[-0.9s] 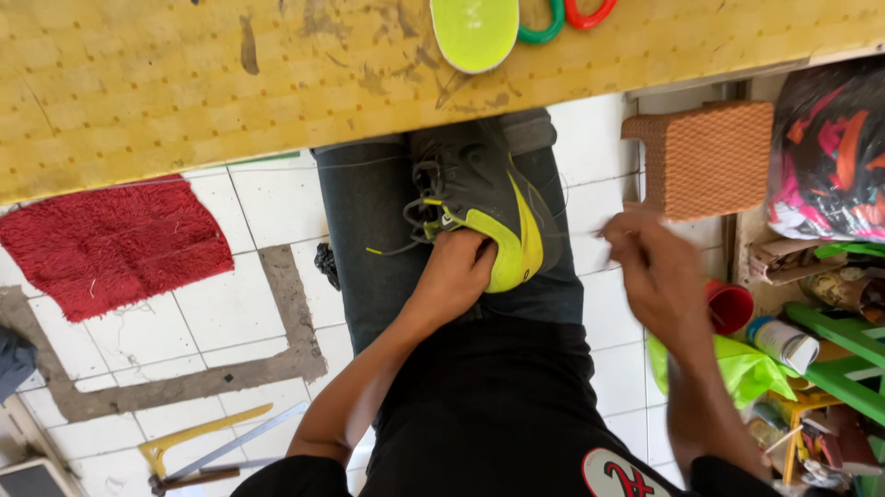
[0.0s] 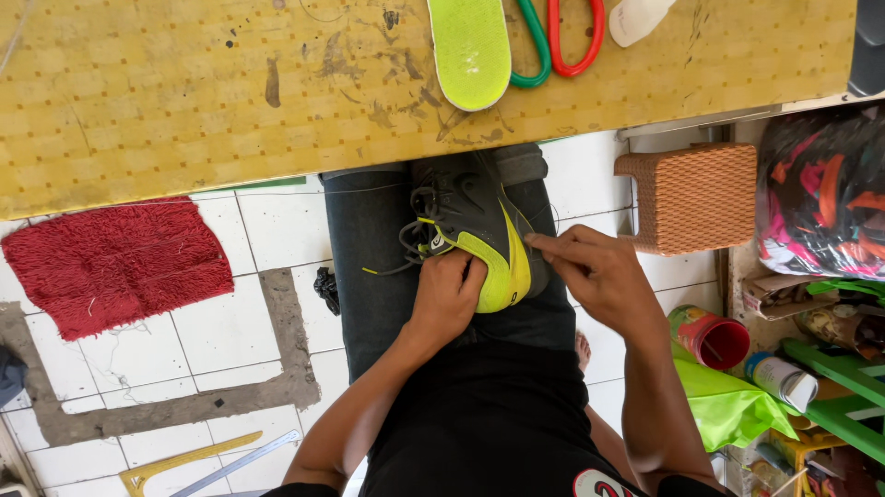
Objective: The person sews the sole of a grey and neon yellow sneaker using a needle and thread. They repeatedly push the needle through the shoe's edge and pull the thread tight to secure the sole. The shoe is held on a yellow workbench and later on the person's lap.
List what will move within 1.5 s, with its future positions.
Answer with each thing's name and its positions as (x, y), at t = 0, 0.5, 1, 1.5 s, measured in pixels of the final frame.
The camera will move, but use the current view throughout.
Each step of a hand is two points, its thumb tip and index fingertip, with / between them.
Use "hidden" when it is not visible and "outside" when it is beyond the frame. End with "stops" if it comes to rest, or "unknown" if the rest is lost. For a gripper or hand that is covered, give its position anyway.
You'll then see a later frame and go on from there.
sewing needle with thread: (527, 240) (532, 251) (544, 258) (528, 251)
right hand: (550, 248)/(534, 237) (543, 245)/(536, 251) (557, 271)/(550, 264) (554, 251)/(531, 258)

